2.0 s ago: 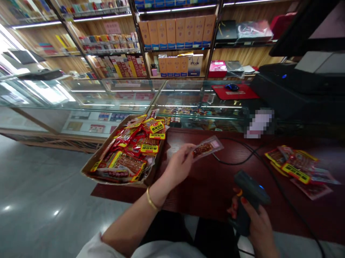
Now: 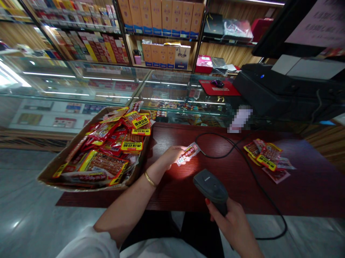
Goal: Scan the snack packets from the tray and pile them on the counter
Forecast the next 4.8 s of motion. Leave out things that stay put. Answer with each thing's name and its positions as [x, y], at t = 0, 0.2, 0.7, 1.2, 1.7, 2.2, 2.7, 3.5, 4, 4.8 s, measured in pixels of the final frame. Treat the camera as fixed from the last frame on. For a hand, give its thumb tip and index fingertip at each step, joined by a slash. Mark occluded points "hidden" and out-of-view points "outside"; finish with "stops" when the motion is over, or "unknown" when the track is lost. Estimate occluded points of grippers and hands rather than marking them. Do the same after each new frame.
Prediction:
handheld barcode scanner: [212, 191] [213, 191] [215, 186] [241, 195] [237, 195] [226, 195] [225, 194] [226, 196] [225, 193] [220, 189]
narrow clear snack packet: [188, 153] [188, 154] [189, 148] [242, 156] [247, 162] stops
yellow-edged spicy strip packet: [130, 142] [130, 142] [130, 142] [130, 142] [130, 142] [130, 142] [125, 147] [110, 155] [187, 150] [195, 167]
left hand: [189, 153]/[193, 153] [189, 153]/[193, 152] [189, 150]/[192, 146] [240, 156]/[243, 156] [216, 165]/[222, 163] [116, 156]/[117, 144] [115, 147]/[117, 141] [112, 169]/[108, 172] [183, 148]/[181, 146] [194, 177]/[192, 161]
right hand: [207, 201]/[212, 213] [208, 201]/[212, 212] [210, 197]/[212, 203] [234, 203]/[222, 196] [233, 204]/[222, 196] [218, 201]/[213, 194] [217, 201]/[212, 195] [218, 201]/[213, 195] [218, 200]/[213, 195] [214, 196]/[211, 198]

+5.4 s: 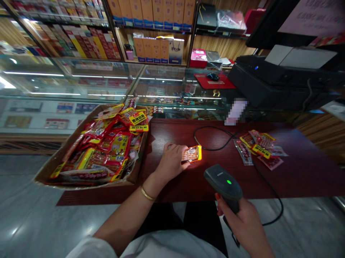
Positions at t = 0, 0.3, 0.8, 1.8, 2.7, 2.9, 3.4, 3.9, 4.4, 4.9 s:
handheld barcode scanner: [224, 186] [225, 185] [257, 199] [220, 180] [220, 175] [217, 180] [217, 177] [225, 177] [236, 180] [217, 172]
yellow-edged spicy strip packet: [190, 153] [190, 152] [232, 157] [243, 156] stops
small red snack packet: [119, 145] [119, 145] [119, 145] [117, 144] [178, 144] [179, 143] [178, 143] [192, 145] [247, 149] [247, 149]
left hand: [189, 164]/[189, 150] [191, 162]/[188, 148] [229, 157]/[232, 150] [122, 150]/[108, 141] [181, 147]/[179, 141] [182, 147]/[183, 143] [180, 145]/[181, 141] [196, 145]/[197, 144] [213, 147]/[215, 141] [117, 150]/[113, 137]
right hand: [217, 197]/[219, 206] [220, 195]/[220, 200] [249, 207]/[247, 220] [216, 191]/[219, 202] [215, 187]/[217, 194] [215, 191]/[217, 199] [213, 186]/[213, 194] [223, 187]/[222, 194] [230, 191]/[230, 201] [212, 184]/[212, 190]

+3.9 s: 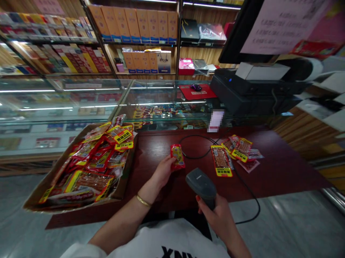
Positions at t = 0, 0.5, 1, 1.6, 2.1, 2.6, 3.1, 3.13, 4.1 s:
handheld barcode scanner: [202, 187] [211, 189] [195, 183] [201, 185] [201, 185] [197, 187] [190, 190] [191, 190] [201, 189]
small red snack packet: [177, 156] [226, 157] stops
small red snack packet: [101, 158] [101, 158] [101, 158] [116, 168] [112, 160] [158, 159] [157, 160] [157, 160] [181, 159]
left hand: [179, 158]/[180, 156] [190, 160]/[192, 154] [103, 171]/[99, 159] [123, 174]/[122, 175] [115, 165]/[108, 154] [158, 160]/[159, 154] [156, 161]/[158, 154] [156, 161]/[158, 155] [181, 156]/[183, 152]
right hand: [198, 197]/[200, 203] [204, 200]/[206, 209] [189, 195]/[192, 200] [194, 196]/[197, 202] [194, 197]/[197, 204] [191, 199]/[194, 207] [186, 201]/[191, 212] [187, 201]/[191, 212] [196, 199]/[199, 210]

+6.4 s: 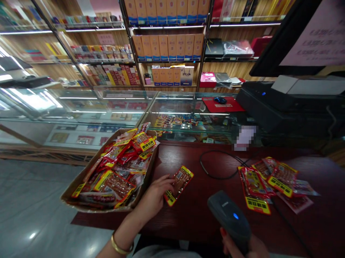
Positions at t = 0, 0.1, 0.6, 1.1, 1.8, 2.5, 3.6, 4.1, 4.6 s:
handheld barcode scanner: hidden hidden hidden [222, 219] [223, 217] [249, 227] [225, 213] [228, 215] [225, 216]
yellow-edged spicy strip packet: [178, 185] [178, 185] [183, 184] [181, 191] [183, 188] [265, 175] stops
yellow-edged spicy strip packet: [144, 141] [144, 141] [144, 141] [144, 141] [144, 141] [144, 141] [144, 155] [177, 174] [178, 185]
left hand: [161, 197]/[175, 195] [162, 190]/[174, 186] [181, 188]/[184, 176] [183, 193]/[192, 177] [183, 193]/[190, 176] [225, 175]/[226, 164] [139, 172]/[148, 162] [162, 171]/[165, 169] [176, 193]/[178, 187]

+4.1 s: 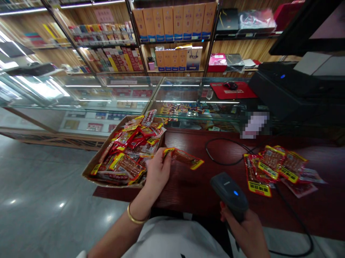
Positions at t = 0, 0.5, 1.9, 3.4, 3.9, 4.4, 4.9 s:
handheld barcode scanner: [230, 194] [227, 195] [224, 199] [230, 194] [229, 197] [224, 195] [221, 195]
yellow-edged spicy strip packet: [183, 158] [183, 168] [197, 165] [264, 151] stops
small red snack packet: hidden hidden hidden [162, 127] [191, 167] [188, 164] [185, 154]
left hand: [169, 154]/[172, 153] [182, 175]/[183, 170] [193, 172]/[195, 161] [158, 133]/[158, 127] [190, 170]/[190, 163] [186, 166]/[185, 159] [187, 159]/[185, 152]
right hand: [222, 204]/[224, 216] [221, 205]/[224, 216] [223, 212]/[220, 214] [224, 205]/[224, 213] [224, 207]/[225, 215] [220, 205]/[220, 211] [217, 207]/[217, 215]

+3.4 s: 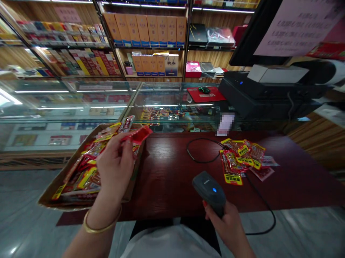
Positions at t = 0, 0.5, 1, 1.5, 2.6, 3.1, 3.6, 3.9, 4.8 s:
handheld barcode scanner: [210, 191] [209, 194] [205, 193] [202, 194] [238, 206] [211, 194] [207, 194] [210, 192] [206, 194]
small red snack packet: [138, 135] [173, 172] [170, 169] [166, 160] [241, 149] hidden hidden hidden hidden
small red snack packet: hidden hidden hidden hidden hidden hidden [103, 149] [163, 162] [172, 172]
left hand: [133, 142]/[134, 136] [173, 175]/[172, 168] [169, 172]/[168, 164] [168, 164]/[166, 157] [238, 152]/[238, 147] [119, 151]/[118, 141] [103, 155]/[100, 147] [162, 164]/[166, 158] [164, 176]/[169, 162]
right hand: [205, 203]/[206, 211] [205, 205]/[208, 213] [201, 204]/[203, 210] [199, 207]/[200, 215] [230, 213]/[228, 229] [205, 205]/[207, 215] [200, 205]/[204, 213] [203, 204]/[207, 215] [201, 205]/[205, 217]

